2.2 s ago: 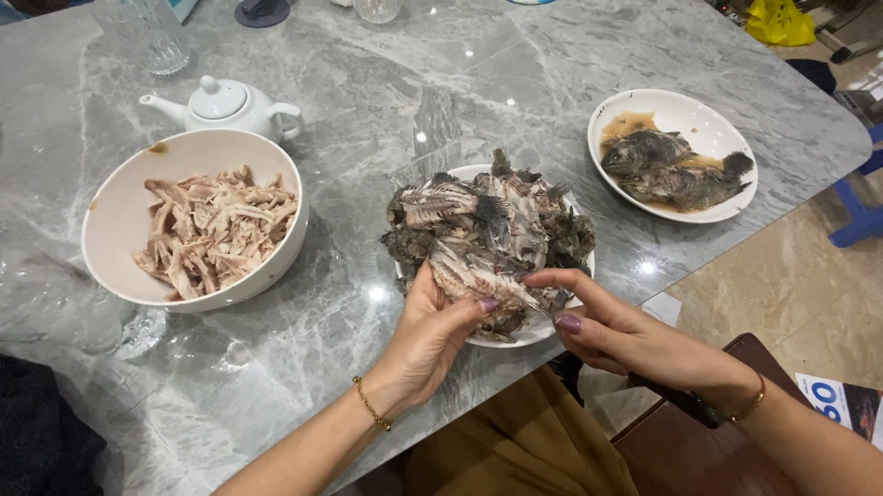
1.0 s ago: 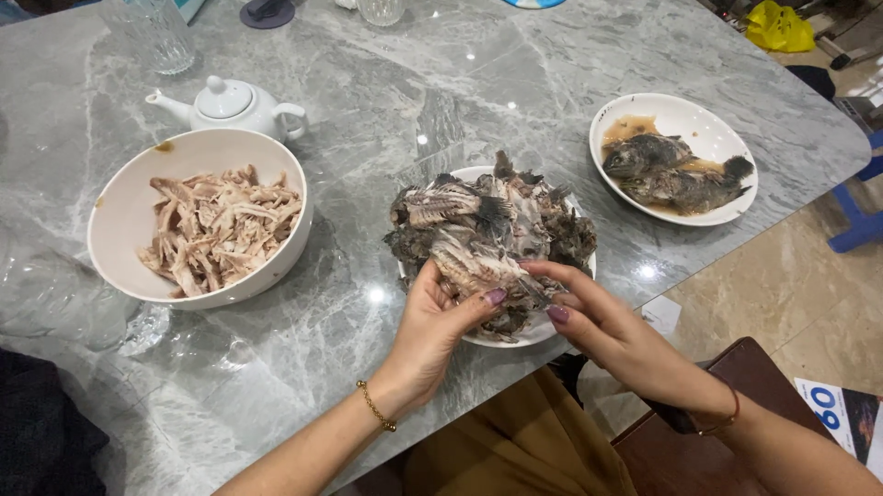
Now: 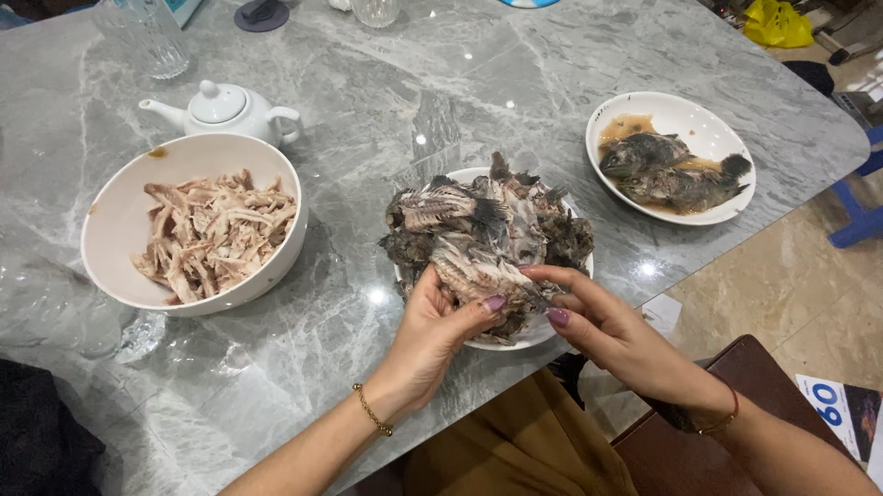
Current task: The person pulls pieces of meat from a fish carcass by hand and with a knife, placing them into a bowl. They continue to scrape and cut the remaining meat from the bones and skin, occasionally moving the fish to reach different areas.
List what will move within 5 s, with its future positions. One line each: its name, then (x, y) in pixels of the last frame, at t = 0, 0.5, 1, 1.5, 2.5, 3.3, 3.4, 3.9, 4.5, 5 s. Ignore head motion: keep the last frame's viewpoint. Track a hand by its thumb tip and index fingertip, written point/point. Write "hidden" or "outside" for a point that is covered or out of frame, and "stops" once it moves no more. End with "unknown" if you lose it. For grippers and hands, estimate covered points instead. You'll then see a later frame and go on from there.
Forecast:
black-handled knife: (628, 369) (639, 352) (614, 315) (344, 209) (620, 323) (612, 321) (619, 327) (617, 324) (624, 331) (602, 323)
left hand: (492, 302)/(480, 262) (487, 297)/(473, 263) (485, 293)/(472, 261) (485, 289)/(474, 260) (483, 292)/(484, 275) (481, 296)/(478, 273) (481, 295)/(478, 274) (482, 298)/(481, 277) (473, 281)/(481, 259) (475, 284)/(488, 271)
right hand: (556, 313)/(531, 268) (600, 261)/(564, 266) (572, 234)/(535, 244) (184, 167)/(200, 128) (541, 301)/(493, 253) (526, 296)/(489, 258) (539, 286)/(499, 262) (532, 296)/(498, 256) (544, 292)/(515, 255) (538, 307)/(499, 258)

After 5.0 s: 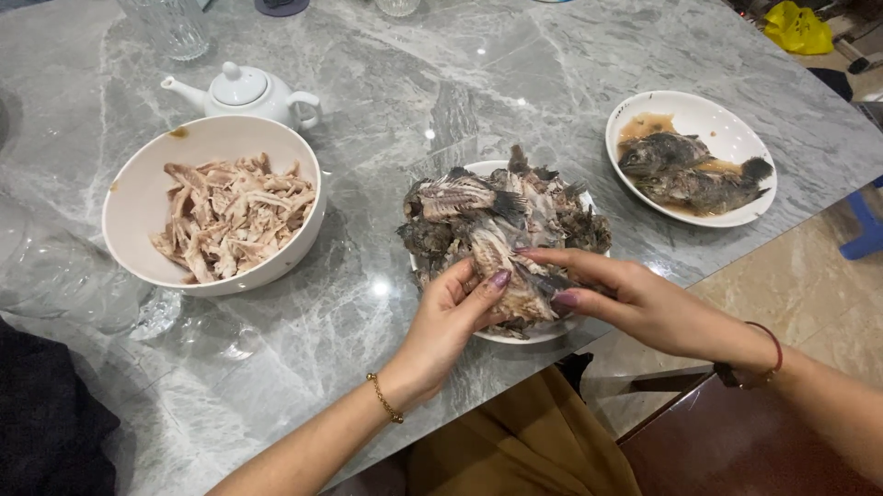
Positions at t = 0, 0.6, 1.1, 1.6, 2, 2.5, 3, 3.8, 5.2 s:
black-handled knife: (628, 324) (646, 308) (590, 258) (391, 217) (379, 195) (610, 253) (651, 301) (644, 295) (646, 293)
partly stripped fish carcass: (508, 271) (510, 275) (512, 275) (523, 271) (521, 265) (517, 270) (511, 275) (514, 282) (514, 288)
small strip of fish meat: (528, 263) (549, 237) (480, 194) (238, 200) (231, 175) hidden hidden hidden hidden
left hand: (499, 280)/(511, 268) (505, 280)/(516, 268) (500, 282)/(508, 261) (515, 272)/(522, 266) (514, 270)/(521, 257) (485, 269)/(504, 253) (487, 273)/(509, 270) (490, 277)/(512, 269) (496, 280)/(516, 272)
right hand: (562, 305)/(522, 255) (589, 261)/(546, 231) (523, 213)/(474, 192) (259, 218)/(230, 193) (252, 187)/(231, 168) (519, 236)/(486, 195) (556, 306)/(520, 239) (550, 306)/(520, 240) (551, 308)/(525, 253)

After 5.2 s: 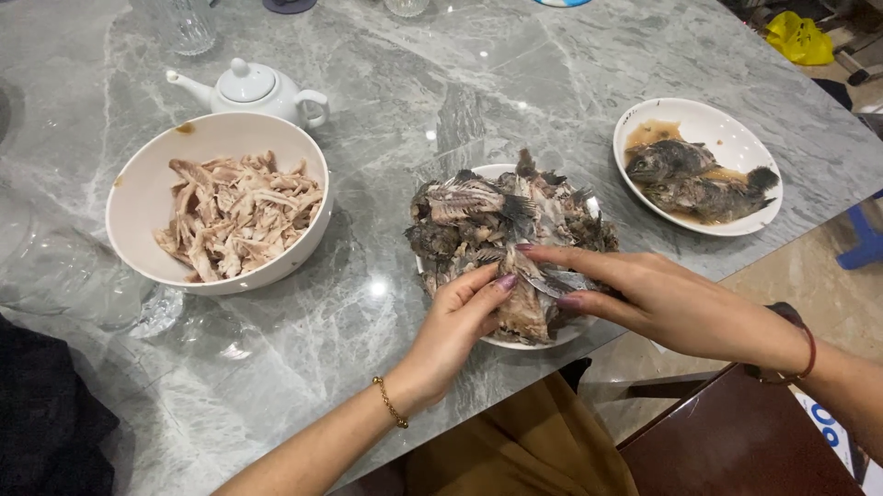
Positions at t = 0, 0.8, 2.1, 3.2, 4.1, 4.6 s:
black-handled knife: (655, 300) (639, 297) (638, 293) (521, 219) (483, 210) (511, 224)
left hand: (505, 284)/(525, 276) (502, 286)/(521, 283) (499, 281)/(522, 275) (504, 277)/(524, 268) stops
right hand: (560, 314)/(534, 257) (576, 291)/(526, 256) (575, 281)/(531, 257) (425, 240)/(365, 198) (396, 202)/(360, 145) (411, 245)/(369, 203)

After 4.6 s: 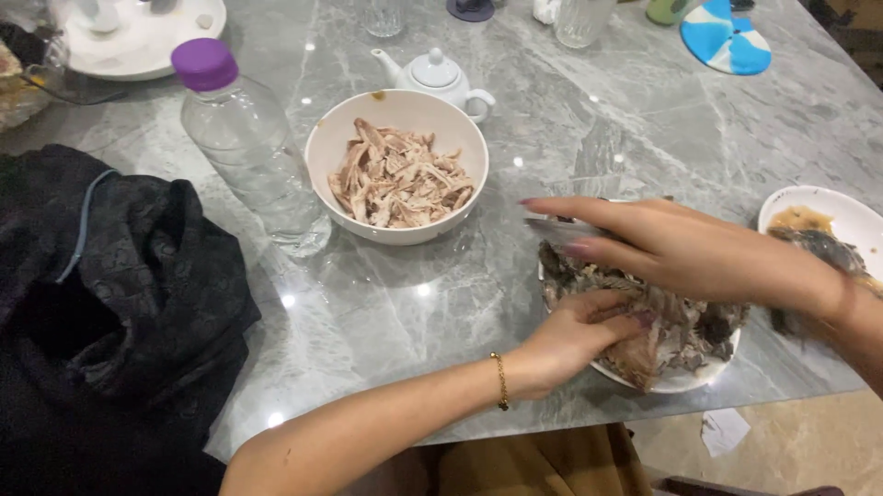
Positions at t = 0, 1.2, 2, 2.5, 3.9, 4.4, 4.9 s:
black-handled knife: (676, 262) (585, 173) (576, 169) (575, 174) (551, 181) (559, 171) (540, 162)
left hand: (639, 323)/(643, 305) (653, 322)/(650, 302) (655, 322)/(662, 312) (654, 323)/(650, 299) (655, 328)/(652, 303) (653, 324)/(652, 301) (657, 325)/(657, 309)
right hand: (568, 252)/(530, 204) (471, 201)/(455, 188) (459, 209)/(451, 181) (455, 197)/(442, 183) (452, 180)/(425, 165) (449, 199)/(421, 161) (433, 175)/(407, 149)

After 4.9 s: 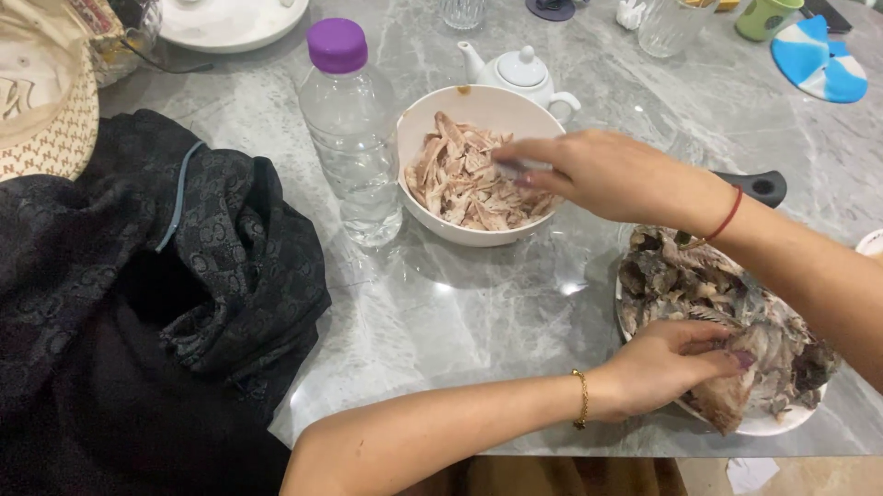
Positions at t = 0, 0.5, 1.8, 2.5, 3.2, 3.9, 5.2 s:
black-handled knife: (642, 179) (647, 178) outside outside outside outside outside
partly stripped fish carcass: (731, 380) (732, 386) (732, 364) (732, 362) (750, 358) (776, 335) (745, 337)
left hand: (741, 365)/(734, 346) (743, 368)/(739, 344) (715, 344)/(727, 329) (714, 337)/(728, 325) (735, 348)/(754, 342) (752, 359)/(756, 333) (708, 335)/(708, 315)
right hand: (521, 181)/(493, 152) (531, 166)/(514, 133) (848, 400)/(833, 328) (842, 422)/(761, 365) (849, 392)/(755, 351) outside/(789, 342) (843, 453)/(751, 416)

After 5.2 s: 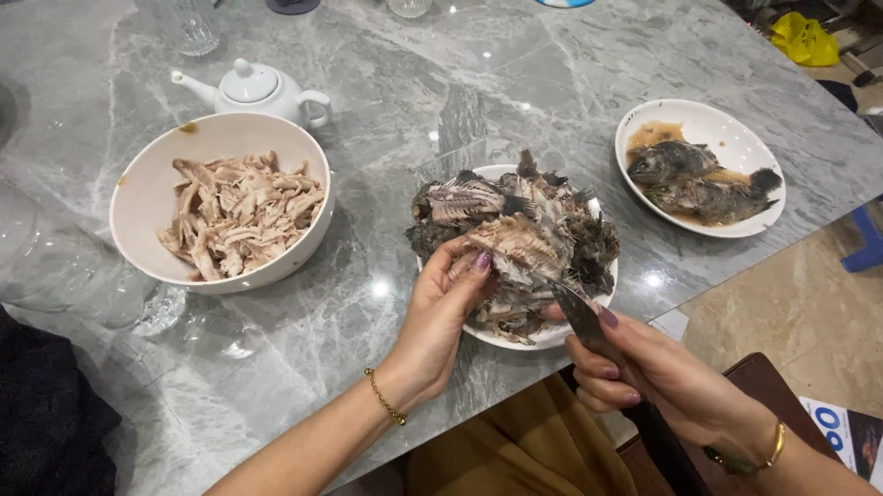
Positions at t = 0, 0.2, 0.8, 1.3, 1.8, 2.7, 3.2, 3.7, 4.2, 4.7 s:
black-handled knife: (632, 395) (655, 392) (626, 353) (626, 342) (633, 348) (617, 341) (610, 336) (613, 327) (657, 323) (649, 315)
small chunk of fish meat: hidden hidden hidden hidden hidden hidden (530, 245) (546, 239) (608, 215) (564, 251)
left hand: (485, 264)/(489, 243) (485, 258)/(486, 241) (492, 267)/(488, 240) (508, 277)/(498, 241) (508, 277)/(499, 238) (502, 271)/(504, 238) (498, 269)/(500, 242) (498, 270)/(499, 243) (513, 273)/(483, 189) (518, 265)/(516, 225)
right hand: (607, 317)/(550, 315) (600, 316)/(576, 267) (564, 324)/(549, 248) (570, 312)/(551, 250) (573, 311)/(552, 247) (561, 310)/(542, 245) (558, 302)/(544, 242) (580, 283)/(557, 241) (638, 261)/(601, 220) (584, 299)/(575, 236)

